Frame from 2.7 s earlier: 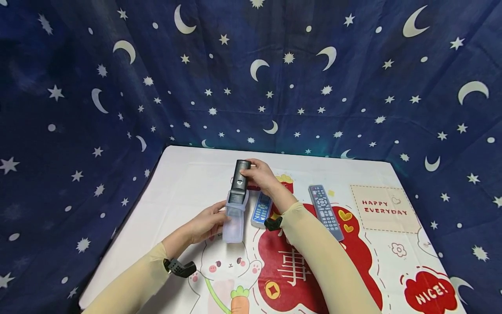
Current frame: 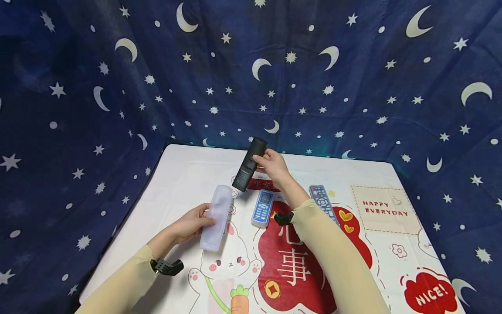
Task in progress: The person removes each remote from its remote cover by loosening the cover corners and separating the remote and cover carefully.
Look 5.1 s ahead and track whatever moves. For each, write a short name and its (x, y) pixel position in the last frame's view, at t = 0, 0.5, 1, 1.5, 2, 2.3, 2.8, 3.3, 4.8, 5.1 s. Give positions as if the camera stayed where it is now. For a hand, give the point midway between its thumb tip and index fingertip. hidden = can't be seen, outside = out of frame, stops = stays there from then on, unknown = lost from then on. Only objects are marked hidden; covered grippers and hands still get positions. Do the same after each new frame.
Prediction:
black remote control: (249, 164) (243, 170) (222, 183) (215, 192) (215, 197) (217, 199) (218, 200) (220, 201) stops
long translucent remote cover: (217, 217) (199, 207) (186, 203) (185, 197) (189, 195) stops
left hand: (217, 215) (199, 205) (186, 201) (186, 194) (189, 191) (191, 192) (189, 193) (188, 194) (250, 200) (254, 202)
right hand: (256, 154) (245, 162) (224, 182) (215, 197) (215, 203) (215, 207) (216, 210) (220, 211) (273, 198) (274, 202)

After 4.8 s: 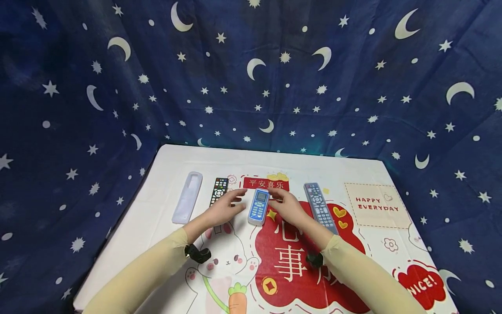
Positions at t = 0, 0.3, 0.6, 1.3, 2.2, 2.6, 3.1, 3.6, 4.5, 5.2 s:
small blue and white remote with cover: (259, 207) (259, 207) (259, 207) (259, 207) (260, 205) (262, 203) (262, 199) stops
left hand: (247, 199) (251, 200) (252, 202) (255, 205) (256, 205) (257, 200) stops
right hand: (269, 196) (270, 200) (272, 203) (266, 206) (268, 204) (269, 201) (269, 197) (269, 193) (269, 196) (268, 199)

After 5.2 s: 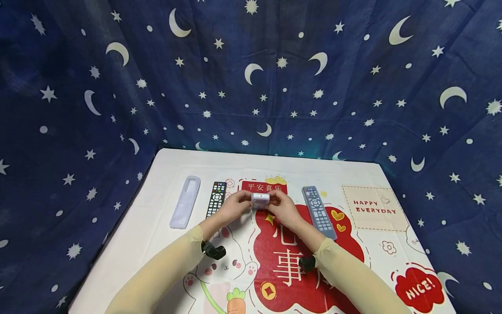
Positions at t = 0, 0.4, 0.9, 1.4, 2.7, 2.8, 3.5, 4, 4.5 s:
small blue and white remote with cover: (260, 201) (261, 206) (260, 215) (260, 218) (258, 213) (258, 212) (258, 206) stops
left hand: (255, 201) (254, 204) (257, 213) (255, 215) (255, 211) (255, 210) (254, 205) (254, 204) (256, 201)
right hand: (267, 202) (266, 207) (265, 214) (267, 215) (264, 211) (264, 210) stops

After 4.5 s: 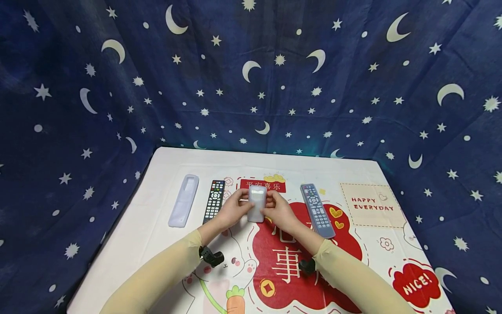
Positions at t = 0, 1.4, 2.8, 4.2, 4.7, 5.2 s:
right hand: (263, 204) (266, 190) (264, 193) (262, 196) stops

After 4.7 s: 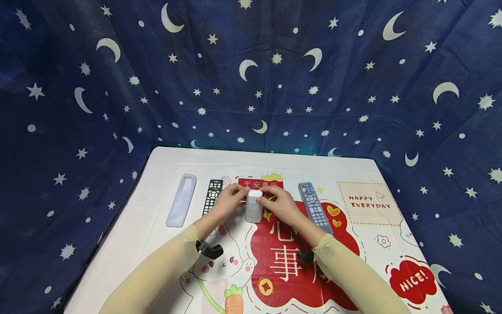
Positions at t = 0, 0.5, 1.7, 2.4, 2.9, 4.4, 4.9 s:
left hand: (250, 191) (249, 192) (246, 206) (253, 199) (256, 199) (252, 211) (244, 204)

